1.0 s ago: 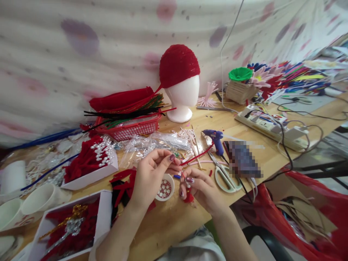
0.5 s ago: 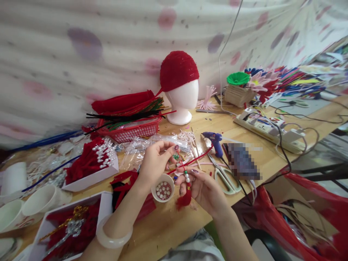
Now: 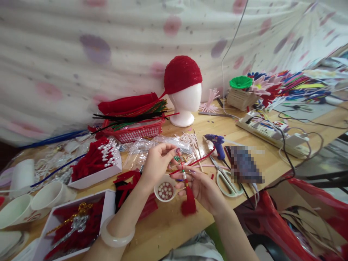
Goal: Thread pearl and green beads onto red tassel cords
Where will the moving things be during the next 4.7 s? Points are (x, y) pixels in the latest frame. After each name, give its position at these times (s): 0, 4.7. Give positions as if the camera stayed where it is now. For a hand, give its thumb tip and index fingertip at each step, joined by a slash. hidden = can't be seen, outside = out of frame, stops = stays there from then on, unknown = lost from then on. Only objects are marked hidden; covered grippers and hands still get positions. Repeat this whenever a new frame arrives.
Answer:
left hand: (178, 149)/(178, 151) outside

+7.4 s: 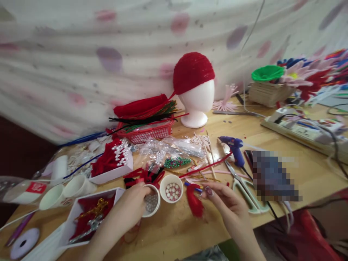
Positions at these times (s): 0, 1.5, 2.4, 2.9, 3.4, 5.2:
red tassel with beaded cord: (194, 199) (141, 214) (148, 212) hidden hidden (163, 216)
paper cup of small pearls: (150, 201) (146, 191) stops
left hand: (137, 198)/(151, 202) (133, 196)/(140, 202) (148, 205)/(153, 211) (149, 205)/(156, 209) (140, 202)/(144, 204) (147, 210)/(152, 212)
right hand: (207, 188)/(202, 184) (148, 213)/(137, 218) (150, 209)/(157, 208) (154, 207)/(154, 210) (157, 208)/(153, 215) (154, 216)/(149, 217)

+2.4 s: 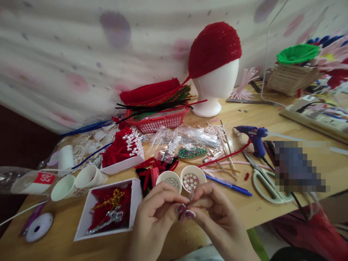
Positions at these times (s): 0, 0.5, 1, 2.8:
red tassel with beaded cord: (184, 208) hidden hidden (202, 213)
left hand: (184, 200)/(187, 206) (179, 200)/(189, 204) (177, 198)/(176, 199) (184, 206)/(187, 207)
right hand: (190, 206)/(190, 203) (193, 204)/(185, 204) (194, 203)/(187, 210) (189, 212)/(182, 212)

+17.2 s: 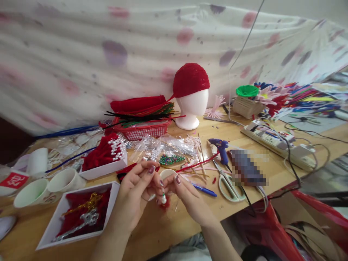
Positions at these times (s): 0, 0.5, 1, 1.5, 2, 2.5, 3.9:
red tassel with beaded cord: (164, 201) (180, 209) (186, 214) (177, 198) (139, 142) outside (190, 191)
left hand: (158, 167)/(157, 166) (165, 159)/(162, 159) (171, 157)/(165, 155) (164, 119)/(159, 119) (133, 45)/(120, 48) (208, 159)/(209, 155) (185, 178)/(187, 176)
right hand: (175, 177)/(161, 190) (179, 181)/(164, 197) (192, 183)/(172, 193) (185, 195)/(166, 195) (189, 215)/(178, 204) (195, 201)/(180, 171) (185, 172)/(184, 175)

